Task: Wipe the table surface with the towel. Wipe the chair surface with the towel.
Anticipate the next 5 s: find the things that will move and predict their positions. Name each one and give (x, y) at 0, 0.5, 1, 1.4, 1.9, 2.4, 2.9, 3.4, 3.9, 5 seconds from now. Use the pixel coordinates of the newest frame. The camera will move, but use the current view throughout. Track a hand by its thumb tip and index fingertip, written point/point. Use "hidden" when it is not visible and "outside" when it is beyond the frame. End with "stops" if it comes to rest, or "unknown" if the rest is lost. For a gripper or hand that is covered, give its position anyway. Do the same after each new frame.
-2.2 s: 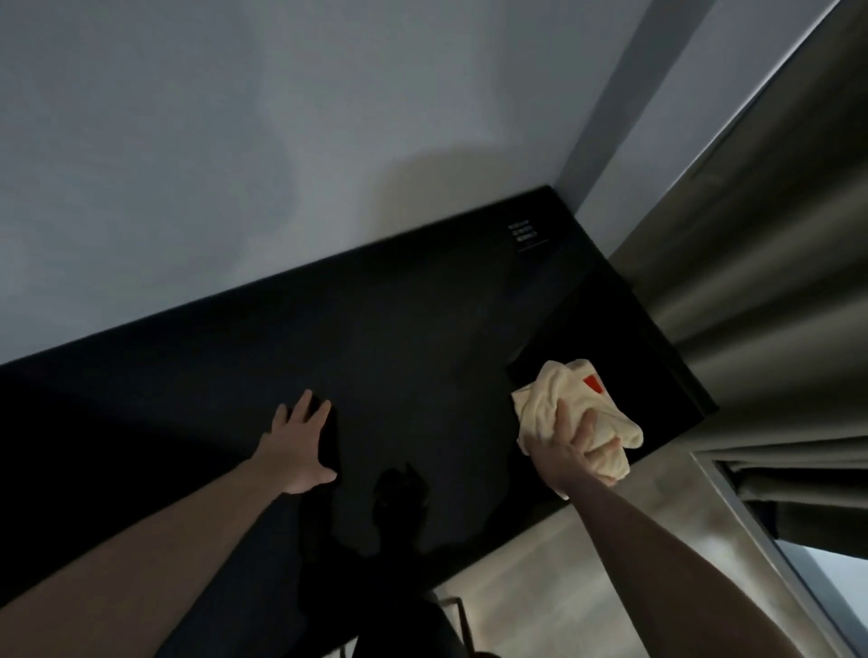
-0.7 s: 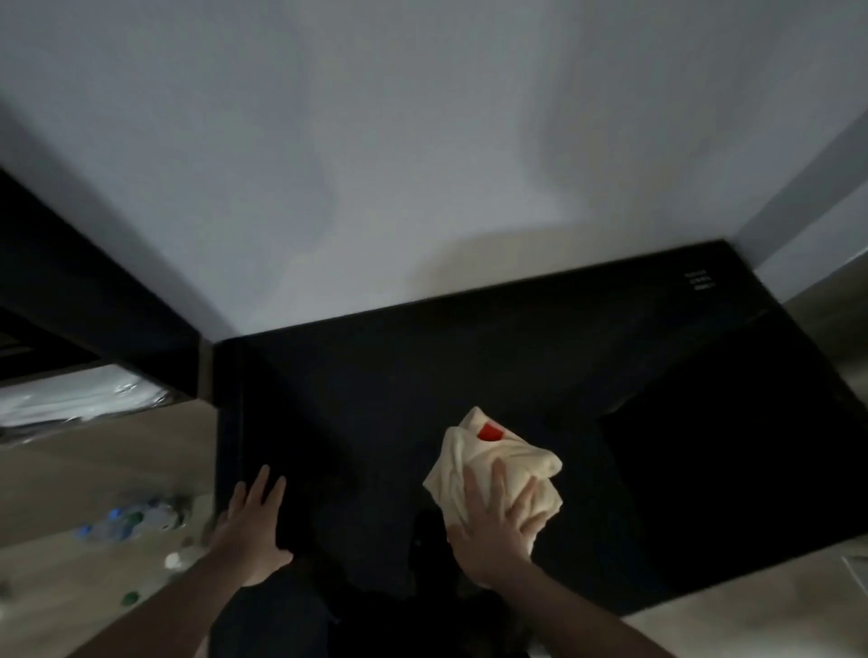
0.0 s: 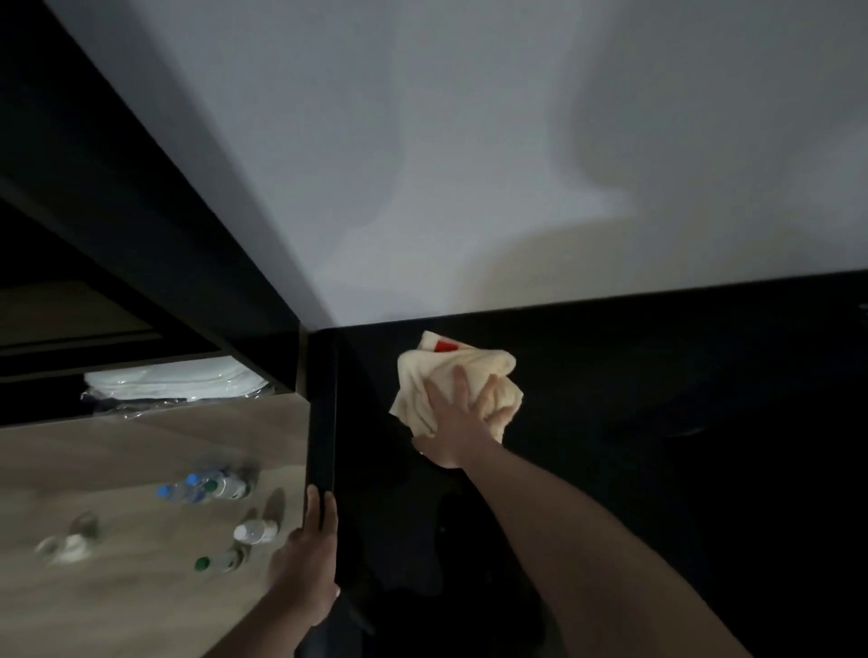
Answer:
cream towel with red tag: (456, 389) (438, 482) outside outside outside outside outside outside outside outside
left hand: (343, 570)/(323, 481) (339, 579)/(324, 486) outside/(302, 589) outside outside outside outside outside outside outside
right hand: (417, 438)/(431, 373) (409, 532)/(415, 473) outside outside outside outside outside outside outside outside

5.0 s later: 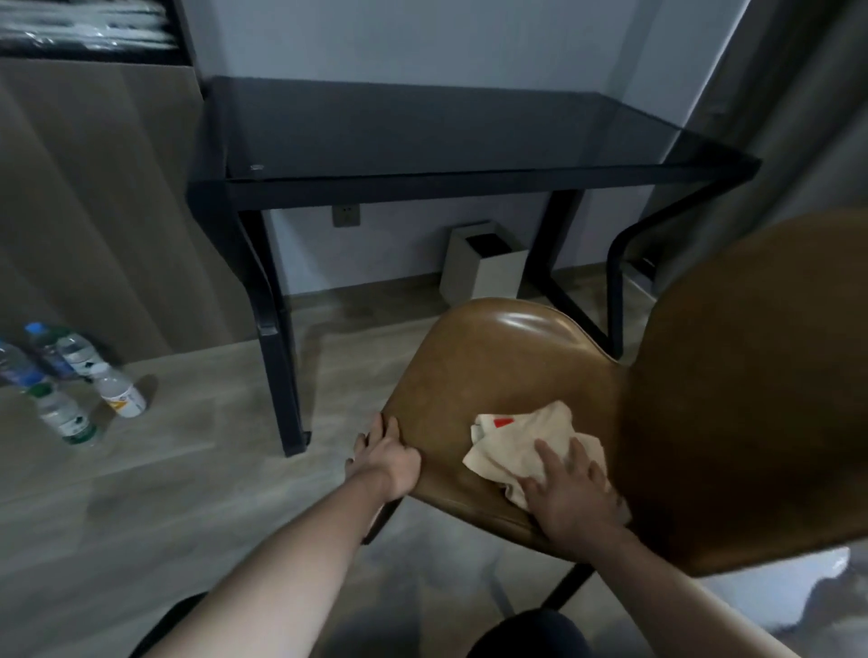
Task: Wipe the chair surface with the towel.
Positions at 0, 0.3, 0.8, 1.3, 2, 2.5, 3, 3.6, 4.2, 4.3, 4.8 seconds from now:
cream towel with red tag: (540, 456) (488, 426) (504, 419) (500, 420) (556, 429) (479, 352) (498, 396) (507, 344) (551, 420) (548, 438) (560, 357)
brown leather chair: (624, 427) (606, 423) (613, 424) (604, 423) (627, 420) (597, 414) (602, 427) (597, 426) (623, 423) (621, 420) (610, 424)
left hand: (404, 450)/(389, 415) (405, 448)/(388, 413) (407, 446)/(391, 412) (406, 448)/(389, 413) (419, 450)/(409, 404) (450, 443)/(415, 400) stops
right hand: (521, 472)/(536, 437) (456, 437)/(478, 398) (485, 437)/(501, 399) (470, 433)/(486, 394) (532, 443)/(551, 405) (450, 364)/(467, 332) (471, 410)/(484, 375) (478, 353)/(499, 324) (523, 423)/(549, 394) (518, 450)/(545, 415) (529, 363)/(559, 336)

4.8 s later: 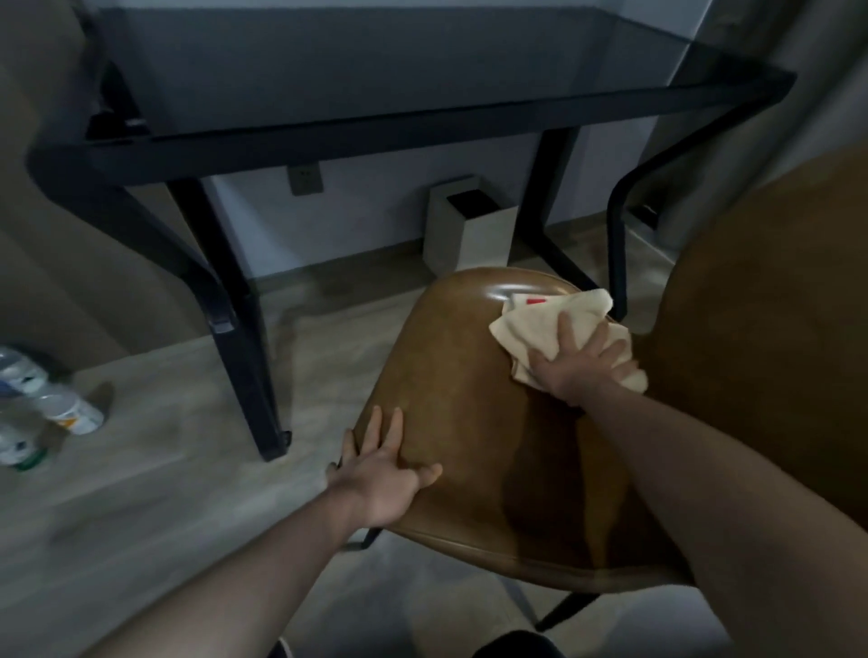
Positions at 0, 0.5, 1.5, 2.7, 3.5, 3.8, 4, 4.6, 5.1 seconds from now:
cream towel with red tag: (566, 341) (571, 429) (510, 425) (514, 461) (558, 384) (548, 465) (524, 428) (520, 410) (534, 500)
brown leather chair: (631, 421) (653, 425) (651, 416) (651, 422) (636, 417) (649, 424) (640, 417) (647, 415) (647, 412)
left hand: (440, 460)/(398, 405) (443, 464)/(399, 408) (432, 457)/(400, 408) (406, 444)/(381, 411) (427, 447)/(385, 407) (426, 448)/(385, 410) (424, 448)/(384, 407) stops
right hand: (529, 350)/(563, 314) (534, 441)/(566, 399) (485, 448)/(500, 397) (489, 480)/(508, 429) (528, 390)/(555, 356) (518, 489)/(541, 439) (486, 440)/(514, 389) (494, 426)/(514, 379) (525, 513)/(541, 481)

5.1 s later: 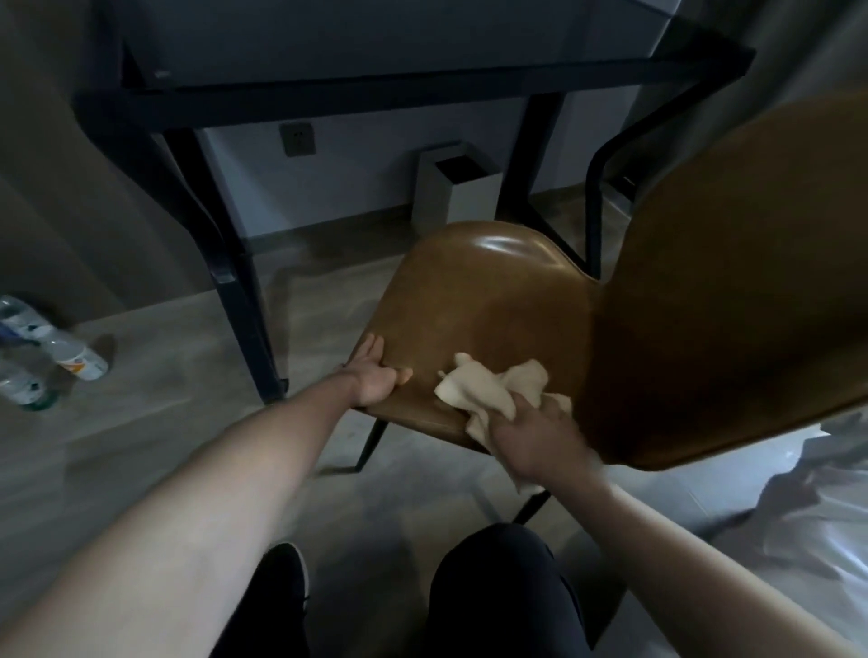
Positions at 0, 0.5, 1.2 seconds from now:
cream towel with red tag: (502, 404) (449, 357) (642, 507)
brown leather chair: (597, 339) (591, 326) (774, 361)
left hand: (410, 368)/(377, 336) (384, 330)/(369, 300) outside
right hand: (494, 410)/(509, 393) (451, 352)/(455, 347) (625, 478)/(595, 424)

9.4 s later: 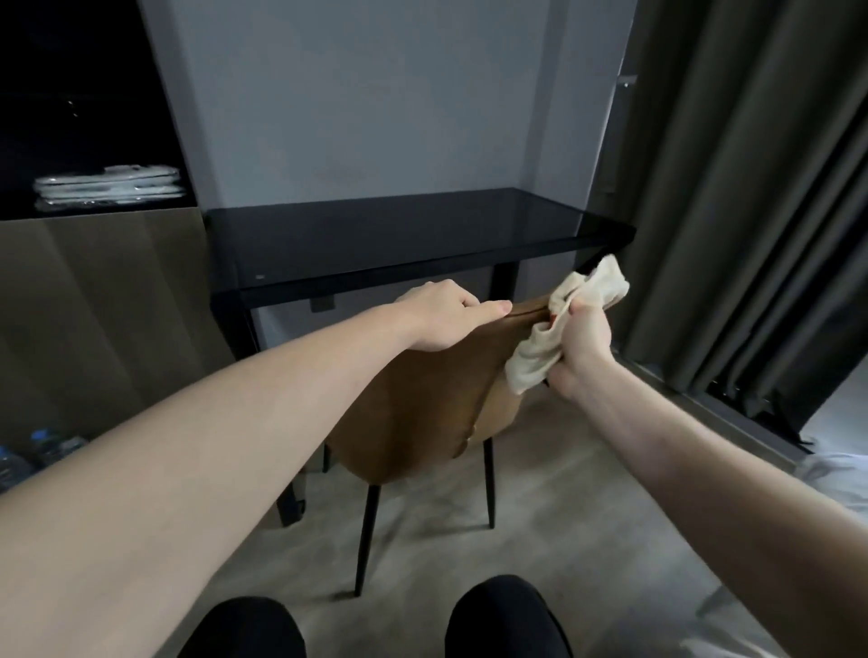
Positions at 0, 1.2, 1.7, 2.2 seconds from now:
cream towel with red tag: (566, 319) (574, 299) (520, 405) (554, 341)
brown leather chair: (434, 387) (439, 389) (445, 370) (439, 381)
right hand: (573, 295)/(553, 306) (582, 275)/(559, 290) (536, 375)/(519, 383) (571, 305)/(547, 314)

